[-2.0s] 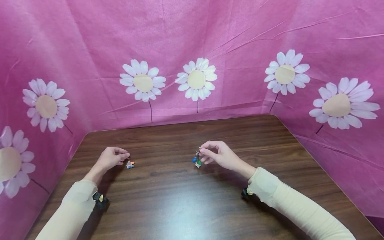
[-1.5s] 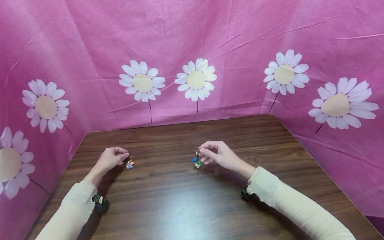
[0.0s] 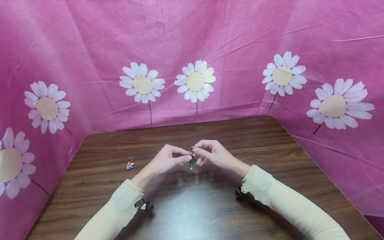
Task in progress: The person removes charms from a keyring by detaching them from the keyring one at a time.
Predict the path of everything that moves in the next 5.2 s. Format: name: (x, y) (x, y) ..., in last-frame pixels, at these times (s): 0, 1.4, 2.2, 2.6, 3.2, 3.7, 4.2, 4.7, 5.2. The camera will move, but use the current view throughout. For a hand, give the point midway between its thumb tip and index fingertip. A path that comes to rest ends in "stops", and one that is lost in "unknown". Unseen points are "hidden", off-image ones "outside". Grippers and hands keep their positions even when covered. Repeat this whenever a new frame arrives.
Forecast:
blue figure charm: (191, 162) (188, 161) (188, 163) (187, 167) (180, 169) stops
right hand: (197, 153) (198, 153) (197, 155) (197, 154) (197, 155) (199, 158) (200, 162) (198, 164) (197, 160)

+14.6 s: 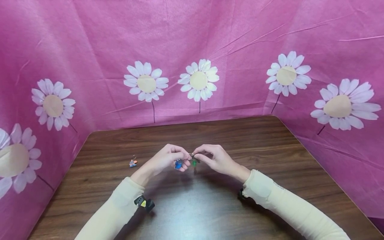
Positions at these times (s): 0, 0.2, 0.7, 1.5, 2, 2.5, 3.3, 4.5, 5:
blue figure charm: (178, 165) (178, 165) (180, 168) (177, 165) (177, 166) (178, 167) (179, 168) (186, 169) (182, 173)
keyring with key and green charm: (194, 160) (196, 165) (196, 168) (193, 161) (194, 162) (195, 166) (196, 166) (195, 162) (196, 161)

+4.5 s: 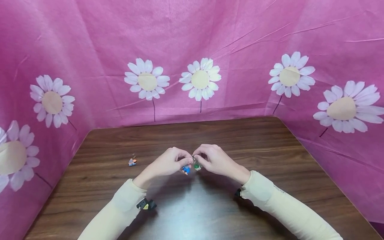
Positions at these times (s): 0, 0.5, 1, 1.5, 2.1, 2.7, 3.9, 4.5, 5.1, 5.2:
blue figure charm: (187, 170) (182, 174) (162, 175) (127, 165) (118, 164) (120, 165) (116, 161) stops
keyring with key and green charm: (196, 163) (197, 161) (200, 157) (203, 157) (205, 159) (204, 159) (201, 157) (194, 161) stops
left hand: (196, 165) (192, 167) (170, 166) (132, 157) (122, 158) (122, 158) (134, 149) (191, 158) (191, 161) (191, 162)
right hand: (198, 158) (200, 156) (205, 152) (208, 152) (208, 154) (208, 154) (204, 151) (197, 156) stops

